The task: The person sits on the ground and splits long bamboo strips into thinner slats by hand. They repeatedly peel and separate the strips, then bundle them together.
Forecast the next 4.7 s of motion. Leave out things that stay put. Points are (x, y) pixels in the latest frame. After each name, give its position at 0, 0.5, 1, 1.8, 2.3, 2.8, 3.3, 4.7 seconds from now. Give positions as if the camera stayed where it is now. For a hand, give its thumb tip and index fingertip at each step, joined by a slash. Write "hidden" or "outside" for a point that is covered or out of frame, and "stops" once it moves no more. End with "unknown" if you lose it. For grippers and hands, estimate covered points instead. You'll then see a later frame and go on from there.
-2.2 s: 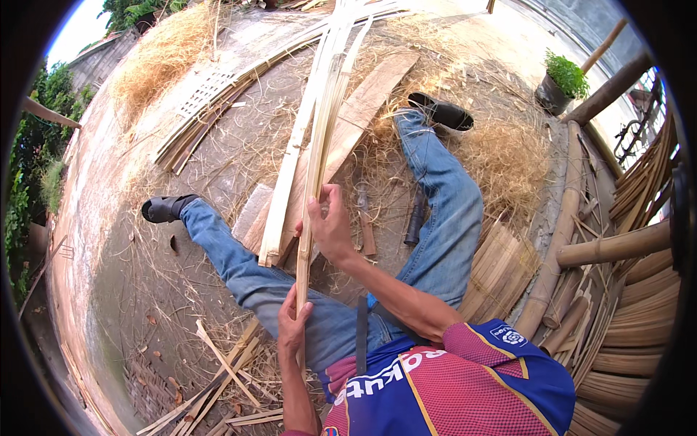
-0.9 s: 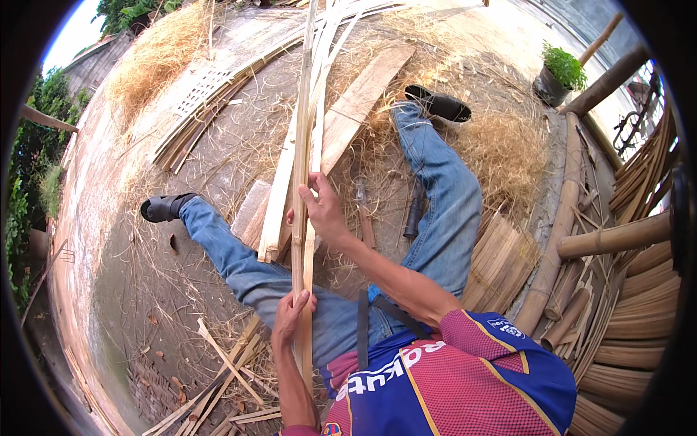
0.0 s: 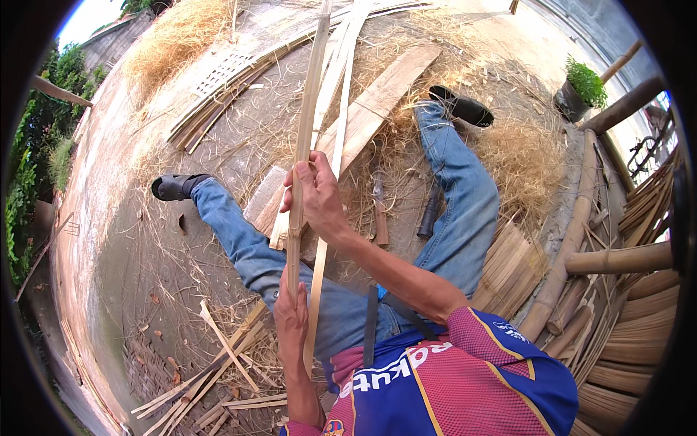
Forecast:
bundle of long bamboo slats: (303, 147) (254, 131) (315, 161) (328, 179) (331, 190) (332, 178) (335, 201) (342, 181)
left hand: (301, 285)/(289, 270) (282, 284)/(269, 271) (303, 273)/(294, 267) (317, 285)/(306, 275) (327, 282)/(303, 265) (317, 244)/(329, 251) (334, 221)/(349, 225) (336, 211)/(350, 212)
right hand: (300, 162)/(295, 165) (260, 154)/(255, 153) (312, 164)/(309, 168) (326, 184)/(332, 193) (324, 204)/(317, 212) (331, 167)/(325, 172) (340, 201)/(346, 183) (337, 305)/(352, 303)

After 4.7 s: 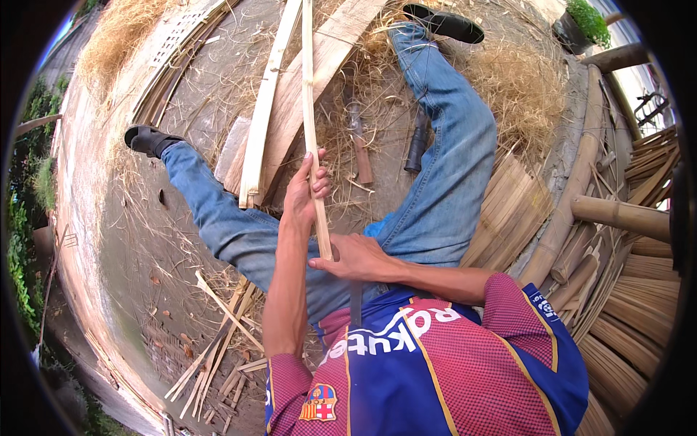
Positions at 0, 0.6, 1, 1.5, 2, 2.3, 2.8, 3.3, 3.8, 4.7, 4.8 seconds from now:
bundle of long bamboo slats: (309, 120) (306, 90) (295, 114) (299, 113) (294, 100) (288, 96) (266, 95) (264, 96) (266, 87) (260, 75) (263, 66)
left hand: (307, 155)/(323, 153) (302, 135)/(312, 151) (291, 142)/(302, 155) (294, 150)/(305, 165) (286, 131)/(299, 150) (284, 119)/(295, 136) (270, 102)/(282, 118) (264, 103)/(276, 119) (266, 93)/(281, 111) (253, 83)/(259, 98) (253, 81)/(258, 96)
right hand: (319, 261)/(336, 255) (319, 235)/(335, 242) (371, 227)/(373, 216) (365, 247)/(360, 241) (355, 232)/(349, 229) (358, 233)/(355, 231) (373, 248)/(371, 231) (383, 245)/(382, 242) (402, 272)/(406, 271) (359, 243)/(358, 240) (353, 237)/(352, 234)

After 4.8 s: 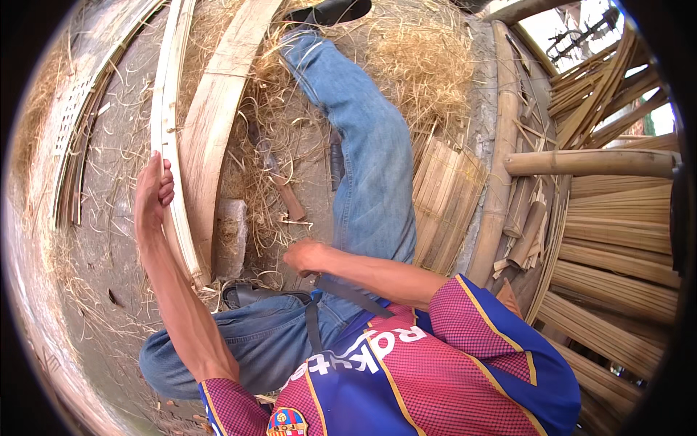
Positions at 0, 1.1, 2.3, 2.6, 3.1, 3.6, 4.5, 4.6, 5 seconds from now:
bundle of long bamboo slats: (162, 131) (172, 168) (176, 174) (177, 167) (173, 169) (171, 169) (174, 171) stops
thin bamboo tying strand: hidden (289, 145) (257, 34) outside (222, 82) (216, 113) (257, 123) (253, 136) (271, 57)
left hand: (157, 151)/(167, 166) (179, 210)/(195, 227) (190, 209)/(208, 224) (192, 208)/(210, 223) (188, 210)/(205, 225) (185, 210)/(202, 225) (190, 211)/(207, 224) stops
right hand: (306, 271)/(305, 268) (287, 152)/(286, 152) (262, 38)/(260, 34) outside (217, 94)/(226, 97) (216, 122)/(223, 120) (256, 145)/(257, 144) (250, 142)/(253, 139) (281, 58)/(274, 67)

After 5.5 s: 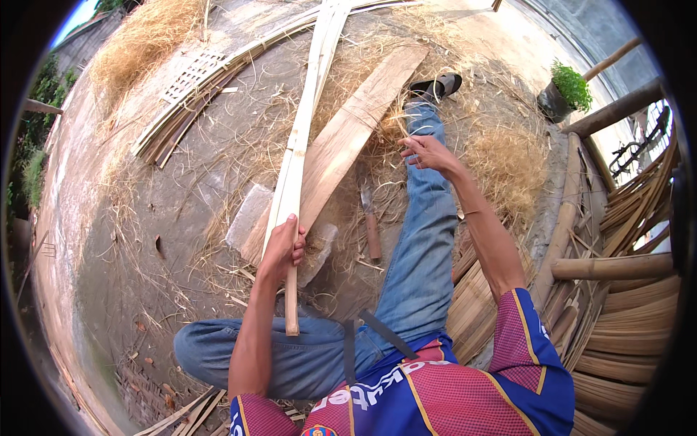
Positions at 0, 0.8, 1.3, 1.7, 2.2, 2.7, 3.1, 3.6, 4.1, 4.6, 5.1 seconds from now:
bundle of long bamboo slats: (293, 174) (298, 174) (299, 176) (297, 180) (292, 179) (286, 175) (289, 177) (287, 178) (287, 178) (263, 176) (254, 174)
thin bamboo tying strand: (405, 133) (527, 120) (329, 227) (329, 228) (307, 216) (318, 195) (304, 221) (291, 227) (301, 221) (287, 216) (283, 216)
left hand: (291, 215)/(300, 232) (294, 212)/(303, 230) (310, 216)/(307, 223) (308, 223)/(308, 224) (304, 225)/(303, 227) (292, 211)/(286, 214) (300, 215)/(295, 214) (283, 210)/(290, 206) (283, 211)/(290, 210) (259, 204)/(264, 206) (253, 198)/(258, 199)
right hand: (404, 136)/(401, 146) (530, 125)/(524, 132) (344, 239)/(345, 234) (346, 233)/(349, 226) (314, 219)/(315, 210) (330, 202)/(330, 197) (309, 230)/(311, 232) (307, 233)/(306, 229) (315, 226)/(313, 227) (369, 199)/(374, 196) (366, 237)/(368, 245)

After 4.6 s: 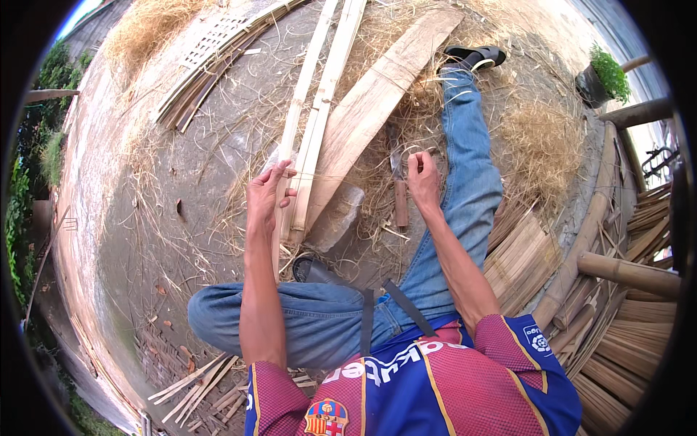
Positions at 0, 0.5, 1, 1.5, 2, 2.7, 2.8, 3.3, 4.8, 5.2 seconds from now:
bundle of long bamboo slats: (289, 133) (279, 131) (276, 121) (275, 121) (277, 122) (280, 125) (283, 128) (285, 132) (307, 154) (321, 166)
wooden-handled knife: (399, 180) (397, 187) (401, 217) (371, 215) (366, 231) (370, 207) (365, 200) (370, 224) (375, 221) (375, 221)
thin bamboo tying strand: (314, 175) (309, 176) (308, 158) (308, 161) (309, 164) (313, 164) (314, 168) (314, 177) (339, 167) (302, 204)
left hand: (283, 163)/(289, 164) (278, 157)/(283, 157) (270, 139)/(276, 140) (270, 143)/(276, 144) (271, 144)/(277, 143) (280, 147)/(286, 150) (285, 149)/(290, 153) (291, 152)/(295, 158) (300, 193)/(300, 187) (319, 214)/(317, 200)
right hand: (401, 163)/(406, 160) (396, 202)/(397, 211) (394, 261)/(405, 251) (378, 257)/(388, 253) (373, 268)/(386, 265) (381, 244)/(391, 235) (384, 234)/(392, 219) (396, 254)/(399, 230) (348, 183)/(344, 176) (324, 210)/(317, 210)

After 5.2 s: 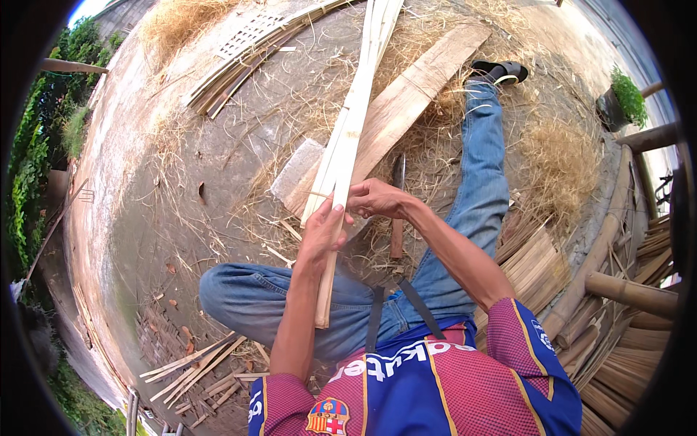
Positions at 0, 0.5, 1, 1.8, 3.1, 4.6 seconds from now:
bundle of long bamboo slats: (346, 161) (350, 155) (352, 144) (360, 141) (355, 146) (357, 153)
thin bamboo tying strand: (325, 195) (341, 196) (341, 192) (353, 205) (345, 193) (352, 202)
left hand: (341, 206)/(340, 194) (347, 205)/(349, 197) (350, 209)/(348, 197) (357, 215)/(363, 218) (365, 193)/(360, 203) (360, 198)/(360, 213)
right hand: (345, 204)/(339, 203) (356, 206)/(353, 202) (340, 191)/(346, 187) (349, 166)/(350, 166) (342, 187)/(348, 184) (356, 206)/(370, 205)

